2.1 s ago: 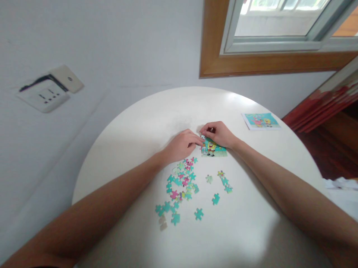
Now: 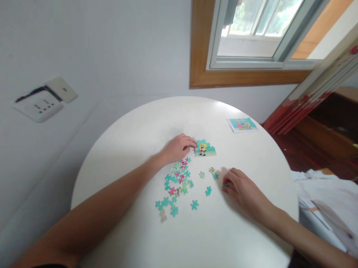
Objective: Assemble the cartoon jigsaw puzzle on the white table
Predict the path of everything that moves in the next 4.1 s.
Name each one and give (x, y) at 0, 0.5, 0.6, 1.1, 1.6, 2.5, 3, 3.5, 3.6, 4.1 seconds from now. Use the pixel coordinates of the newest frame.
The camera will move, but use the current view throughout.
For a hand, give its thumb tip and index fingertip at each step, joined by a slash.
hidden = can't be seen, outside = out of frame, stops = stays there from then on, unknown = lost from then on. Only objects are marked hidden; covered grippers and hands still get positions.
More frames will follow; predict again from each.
teal puzzle piece: (225, 185) (224, 179) (221, 164) (201, 130) (199, 132) (198, 133) (196, 140) stops
left hand: (189, 146)/(197, 149) (189, 146)/(198, 150) (189, 146)/(198, 150) (189, 147)/(198, 150) (189, 146)/(198, 149) (189, 146)/(198, 149) (185, 141)/(194, 140) (191, 143)/(193, 139) (195, 148)/(195, 138) (195, 154)/(197, 141)
right hand: (226, 188)/(225, 188) (228, 181)/(225, 185) (222, 163)/(221, 165) (200, 130)/(201, 130) (198, 132)/(198, 132) (199, 131)/(197, 133) (201, 128)/(199, 132) stops

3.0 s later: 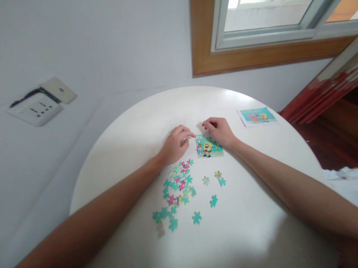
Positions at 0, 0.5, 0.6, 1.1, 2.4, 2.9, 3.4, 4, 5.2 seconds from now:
light green puzzle piece with cardboard back: (160, 230) (160, 230) (160, 230) (160, 230) (160, 230) (163, 236) (172, 184) (200, 167) (200, 167)
yellow-green puzzle piece: (218, 175) (218, 175) (218, 175) (218, 175) (218, 175) (218, 175) (218, 175) (218, 175) (215, 150)
left hand: (186, 140)/(196, 138) (193, 141)/(196, 137) (199, 147)/(198, 135) (199, 153)/(200, 138) (186, 137)/(192, 133) (187, 137)/(193, 135) (187, 137)/(193, 137) (189, 138)/(194, 139) (199, 149)/(201, 146)
right hand: (205, 123)/(202, 128) (205, 123)/(203, 127) (205, 123)/(203, 128) (204, 124)/(203, 128) (204, 125)/(202, 128) (162, 238)/(167, 233) (175, 187)/(177, 195) (218, 140)/(214, 143) (220, 150)/(217, 151)

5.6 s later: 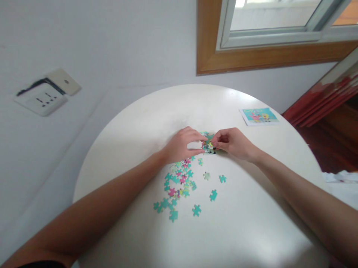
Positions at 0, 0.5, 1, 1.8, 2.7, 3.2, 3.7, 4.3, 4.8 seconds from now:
yellow-green puzzle piece: (210, 144) (201, 150) (200, 152) (201, 152) (206, 148) hidden hidden (207, 148) (207, 148)
left hand: (205, 151)/(208, 143) (202, 154)/(202, 149) (202, 157)/(201, 150) (197, 138)/(197, 143) stops
right hand: (211, 146)/(215, 146) (215, 136)/(215, 139) (214, 138)/(213, 142) (206, 150)/(201, 150) (208, 149)/(205, 151) (204, 156)/(201, 159) (193, 172)/(189, 175) (178, 199)/(174, 195) (181, 198)/(178, 199)

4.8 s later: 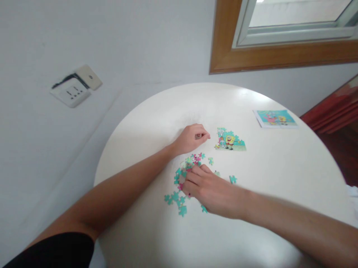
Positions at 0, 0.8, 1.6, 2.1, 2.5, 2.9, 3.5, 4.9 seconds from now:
pink and yellow puzzle piece: (187, 192) (221, 140) (225, 132) (221, 137) (217, 146) (214, 146) stops
left hand: (209, 136)/(209, 140) (214, 141)/(218, 137) (212, 148)/(212, 144) (213, 148)/(212, 144) (214, 149)/(214, 146) (212, 144)/(215, 146) (207, 135)/(211, 136) (209, 136)/(212, 138)
right hand: (191, 193)/(187, 193) (218, 140)/(222, 137) (228, 133)/(224, 131) (227, 138)/(220, 139) (222, 147)/(217, 150) (228, 135)/(224, 137) (217, 145)/(214, 149) (198, 170)/(196, 173)

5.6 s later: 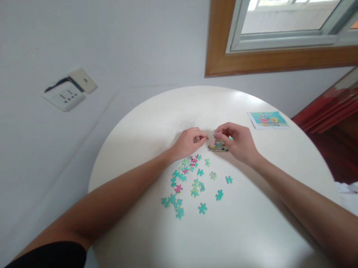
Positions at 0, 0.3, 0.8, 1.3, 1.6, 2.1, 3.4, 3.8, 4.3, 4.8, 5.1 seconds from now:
pink patterned puzzle piece: (216, 136) (220, 134) (213, 141) stops
bright pink puzzle piece: (178, 189) (178, 189) (178, 189) (178, 189) (178, 189) (178, 189) (178, 189) (152, 184) (197, 145) (214, 136) (209, 137)
left hand: (205, 139)/(209, 141) (210, 149)/(216, 150) (210, 151)/(215, 153) (210, 150)/(215, 152) (209, 149)/(215, 150) (202, 136)/(207, 137) (202, 135)/(207, 136) (195, 127)/(199, 126) (196, 128)/(201, 128) (204, 137)/(207, 137) (208, 140)/(208, 141)
right hand: (216, 134)/(216, 135) (220, 133)/(219, 134) (213, 141)/(212, 144) (222, 134)/(215, 135) (223, 140)/(213, 145) (186, 180)/(184, 182) (186, 176)/(182, 177) (152, 190)/(156, 188) (196, 144)/(194, 148) (215, 134)/(211, 133) (211, 137)/(212, 139)

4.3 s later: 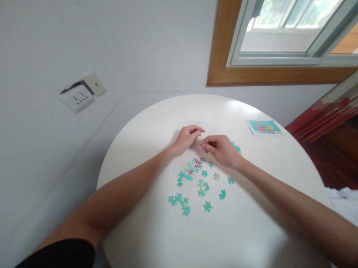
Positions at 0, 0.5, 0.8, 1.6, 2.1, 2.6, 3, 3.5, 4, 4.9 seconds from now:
bright pink puzzle piece: (201, 148) (217, 140) (212, 141) (215, 145) (212, 146) (216, 147) (215, 147) (212, 147) hidden hidden
dark pink patterned puzzle piece: (198, 162) (198, 162) (198, 162) (198, 162) (198, 162) (198, 162) (198, 162) (198, 162) (199, 158) (210, 141)
left hand: (201, 133)/(205, 133) (208, 141)/(210, 141) (211, 144)/(211, 145) (213, 151)/(205, 157) (213, 152)/(202, 157) (212, 148)/(210, 153) (210, 148)/(216, 148) (206, 141)/(210, 141) (203, 139)/(208, 139) (202, 136)/(206, 137)
right hand: (202, 147)/(200, 151) (218, 138)/(214, 137) (215, 141)/(216, 143) (216, 142)/(214, 145) (214, 146)/(213, 149) (225, 136)/(220, 136) (230, 138)/(223, 138) (230, 139)/(223, 138) (205, 156)/(198, 158) (212, 142)/(208, 142)

